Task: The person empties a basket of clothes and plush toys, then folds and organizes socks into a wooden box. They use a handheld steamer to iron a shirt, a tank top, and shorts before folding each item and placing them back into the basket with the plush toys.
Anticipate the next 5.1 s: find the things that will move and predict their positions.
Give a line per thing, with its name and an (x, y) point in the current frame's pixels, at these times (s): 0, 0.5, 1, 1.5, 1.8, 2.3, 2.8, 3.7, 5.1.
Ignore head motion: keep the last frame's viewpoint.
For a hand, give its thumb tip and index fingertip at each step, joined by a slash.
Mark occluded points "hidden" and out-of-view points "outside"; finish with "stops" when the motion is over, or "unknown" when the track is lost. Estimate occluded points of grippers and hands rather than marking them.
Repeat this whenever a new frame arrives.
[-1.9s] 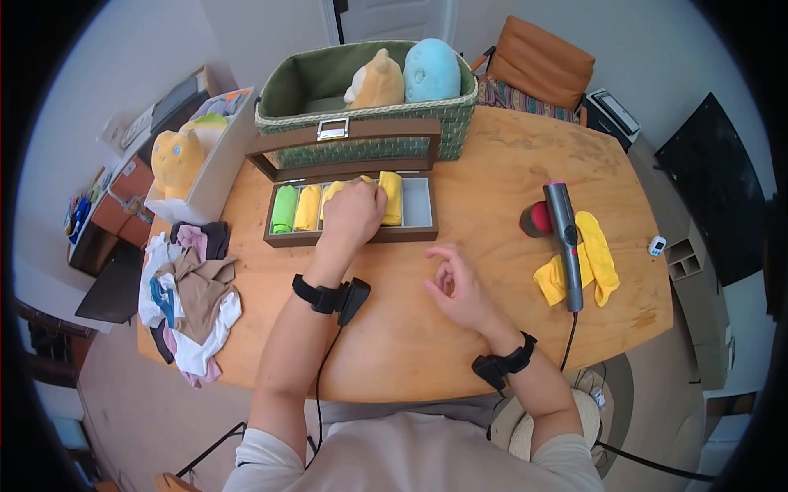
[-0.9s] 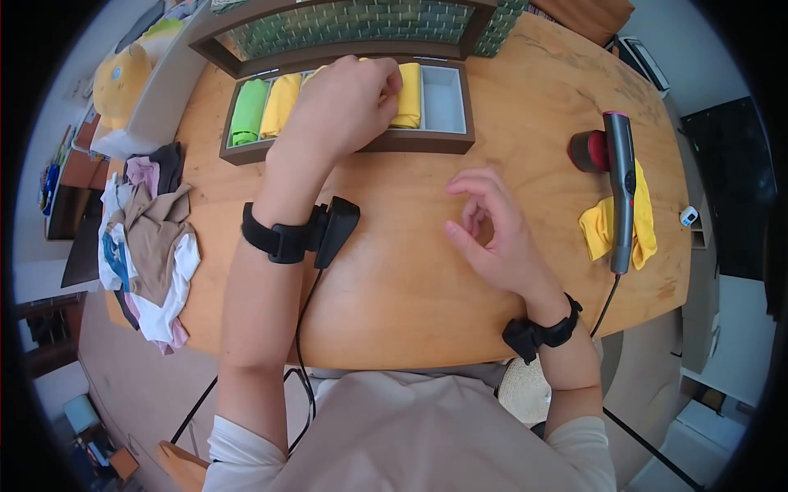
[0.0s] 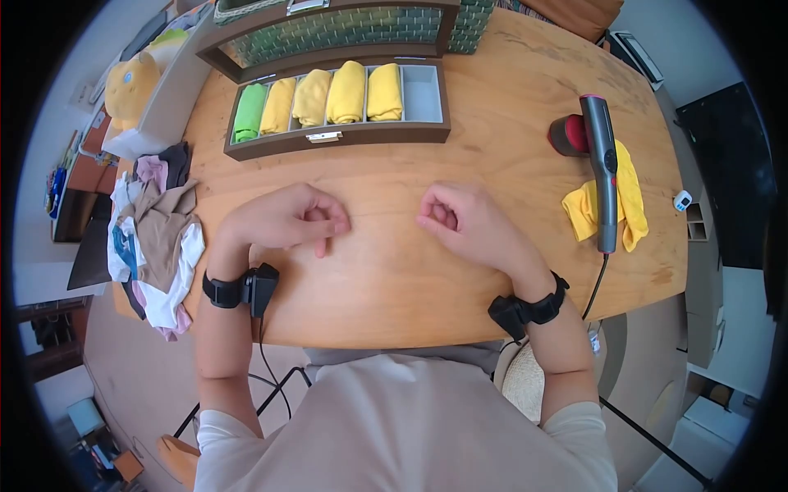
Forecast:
yellow NEOBIO sock: (581, 209) (581, 209) (581, 209) (592, 208) (590, 232) (528, 219) (404, 216) (406, 209) (506, 216)
yellow NEOBIO sock: (630, 197) (630, 197) (630, 197) (626, 183) (627, 193) (596, 162) (421, 151) (528, 185) (442, 192)
left hand: (339, 230)/(345, 235) (340, 218)/(339, 222) (337, 216)/(338, 220) (340, 214)/(337, 218) (341, 215)/(339, 218) (343, 237)/(347, 228) (359, 247)/(370, 231) (365, 231)/(375, 207) (408, 238)/(431, 208)
right hand: (424, 222)/(433, 216) (456, 211)/(454, 202) (621, 220)/(627, 186) (621, 216)/(623, 197) (632, 224)/(629, 212) (565, 202)/(583, 193) (459, 202)/(453, 176) (550, 142)/(532, 120) (541, 174)/(525, 157)

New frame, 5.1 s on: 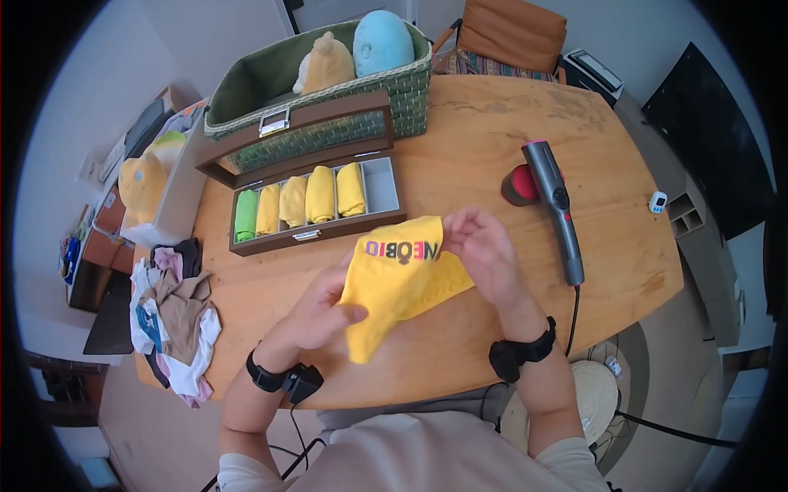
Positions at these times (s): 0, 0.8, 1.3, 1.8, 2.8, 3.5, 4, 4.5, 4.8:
yellow NEOBIO sock: (441, 283) (408, 272) (386, 260) (337, 261) stops
yellow NEOBIO sock: (388, 273) (411, 323) (411, 323) (407, 322) (352, 322) stops
gray and pink handheld steamer: (555, 203) (555, 203) (555, 203) (555, 203) (551, 200) (408, 254) (378, 270) (346, 271) (317, 273)
left hand: (368, 312)/(388, 286) (336, 309)/(335, 295) (304, 283)/(311, 273) (343, 346)/(343, 326) (321, 331)/(321, 304) (318, 319)/(305, 301) (308, 313)/(295, 307) (291, 301)/(287, 298) (281, 304)/(274, 303)
right hand: (463, 242)/(452, 230) (469, 259)/(476, 240) (466, 248)/(463, 242) (457, 298)/(468, 288) (565, 208)/(549, 222) (437, 313)/(431, 278) (415, 306)/(405, 284) (382, 306)/(384, 291) (352, 304)/(355, 287)

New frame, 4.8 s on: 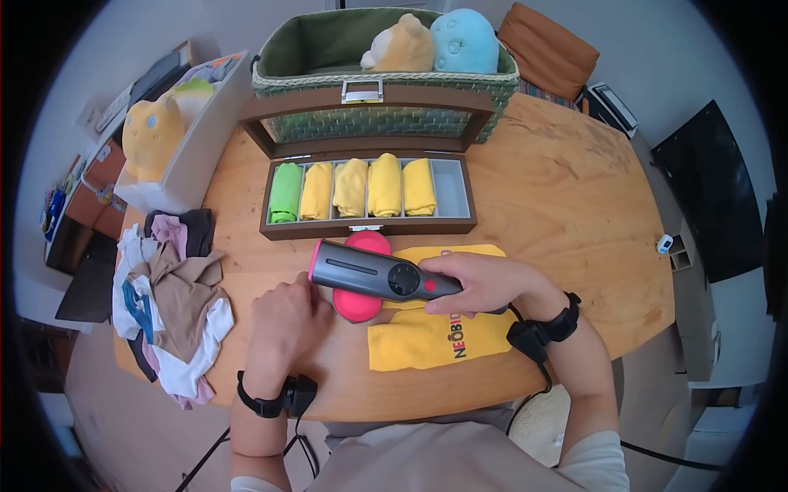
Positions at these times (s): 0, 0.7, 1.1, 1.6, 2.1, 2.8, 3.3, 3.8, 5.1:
gray and pink handheld steamer: (384, 276) (528, 286) (507, 281) (447, 284) (393, 282) (531, 328) (500, 336) (457, 340) (552, 263)
left hand: (319, 304)/(308, 301) (378, 334)/(374, 309) (367, 333)/(351, 324) (344, 332)/(325, 338) (340, 331)/(323, 338) (372, 357)/(365, 344) (356, 352)/(338, 345) (337, 329)/(316, 329) (331, 322)/(314, 321)
right hand: (427, 314)/(420, 294) (558, 324)/(543, 305) (544, 317)/(524, 296) (498, 316)/(486, 301) (447, 314)/(439, 297) (572, 357)/(565, 341) (544, 354)/(538, 339) (506, 356)/(501, 339) (548, 318)/(549, 292)

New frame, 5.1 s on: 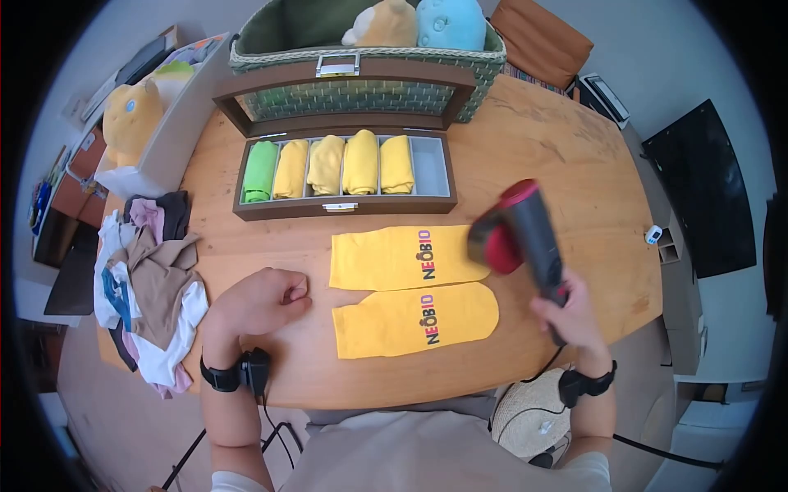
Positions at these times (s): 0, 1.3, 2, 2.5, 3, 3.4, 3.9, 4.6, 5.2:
yellow NEOBIO sock: (409, 257) (409, 257) (427, 261) (425, 241) (425, 241) hidden hidden hidden hidden
yellow NEOBIO sock: (415, 320) (415, 320) (415, 320) (417, 321) (417, 298) (412, 259) (422, 302) (416, 318) (412, 329)
gray and pink handheld steamer: (537, 246) (597, 222) stops
left hand: (304, 305)/(286, 304) (322, 312)/(308, 302) (333, 269)/(328, 258) (344, 311)/(323, 308) (334, 306)/(321, 303) (341, 267)/(333, 249) (356, 345)/(353, 333) (364, 351)/(360, 339) (384, 323)/(394, 297)
right hand: (532, 303)/(533, 277) (499, 270)/(490, 250) (494, 244)/(497, 238) (491, 292)/(505, 287) (499, 293)/(508, 289) (483, 256)/(494, 239) (477, 258)/(487, 245) (456, 287)/(465, 276) (443, 291)/(449, 276)

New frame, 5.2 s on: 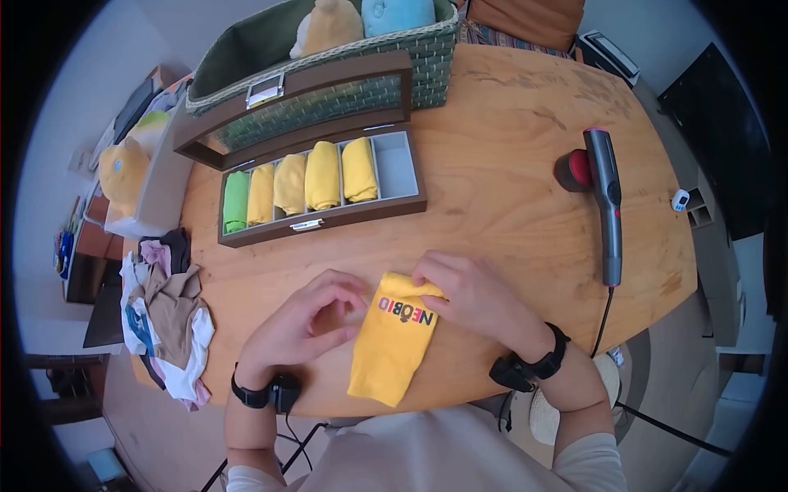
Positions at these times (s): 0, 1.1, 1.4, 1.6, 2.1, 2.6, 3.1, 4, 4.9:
yellow NEOBIO sock: (396, 338) (382, 313) (381, 315) (382, 314) (387, 305) (389, 295) (384, 289) (386, 287) (381, 317)
left hand: (355, 338)/(362, 311) (366, 279)/(368, 256) (363, 285)/(367, 263) (364, 279)/(369, 256) (364, 291)/(369, 268) (367, 299)/(368, 264) (359, 292)/(350, 263) (371, 291)/(362, 264) (365, 281)/(362, 277)
right hand: (422, 298)/(425, 282) (396, 270)/(400, 257) (393, 276)/(402, 253) (393, 282)/(400, 263) (389, 283)/(401, 260) (395, 290)/(396, 262) (392, 282)/(385, 253) (402, 290)/(395, 265) (399, 329)/(385, 301)

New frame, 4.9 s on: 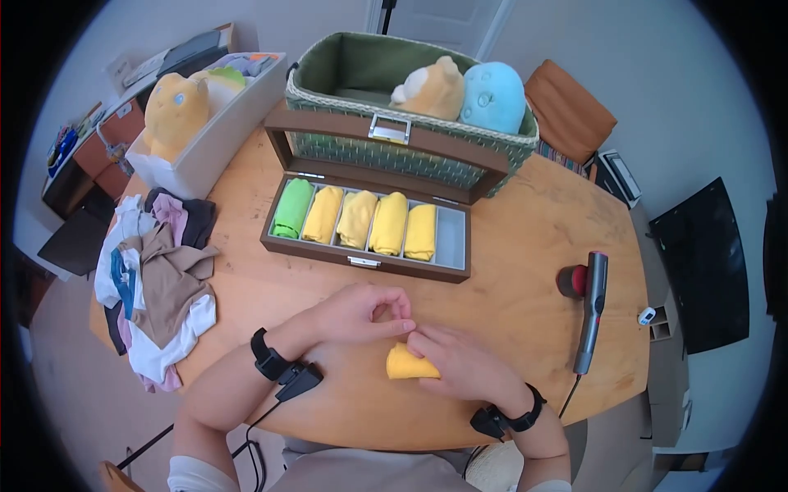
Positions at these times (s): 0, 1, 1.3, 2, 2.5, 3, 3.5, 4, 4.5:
yellow NEOBIO sock: (411, 362) (453, 233) (441, 234) (452, 238) stops
wooden box with glass lid: (372, 199) (372, 199) (372, 199) (369, 202) (366, 222) stops
left hand: (410, 329)/(402, 324) (405, 313)/(396, 315) (404, 314)/(395, 316) (406, 315)/(396, 318) (402, 323)/(393, 322) (399, 326)/(394, 324) (392, 338)/(379, 335) stops
right hand: (422, 375)/(422, 350) (453, 220)/(466, 219) (438, 226)/(451, 234) (471, 189)/(471, 153) (457, 269)/(448, 248) (439, 279)/(441, 259) (379, 273)/(380, 248) (375, 273)/(370, 223) (378, 269)/(375, 225)

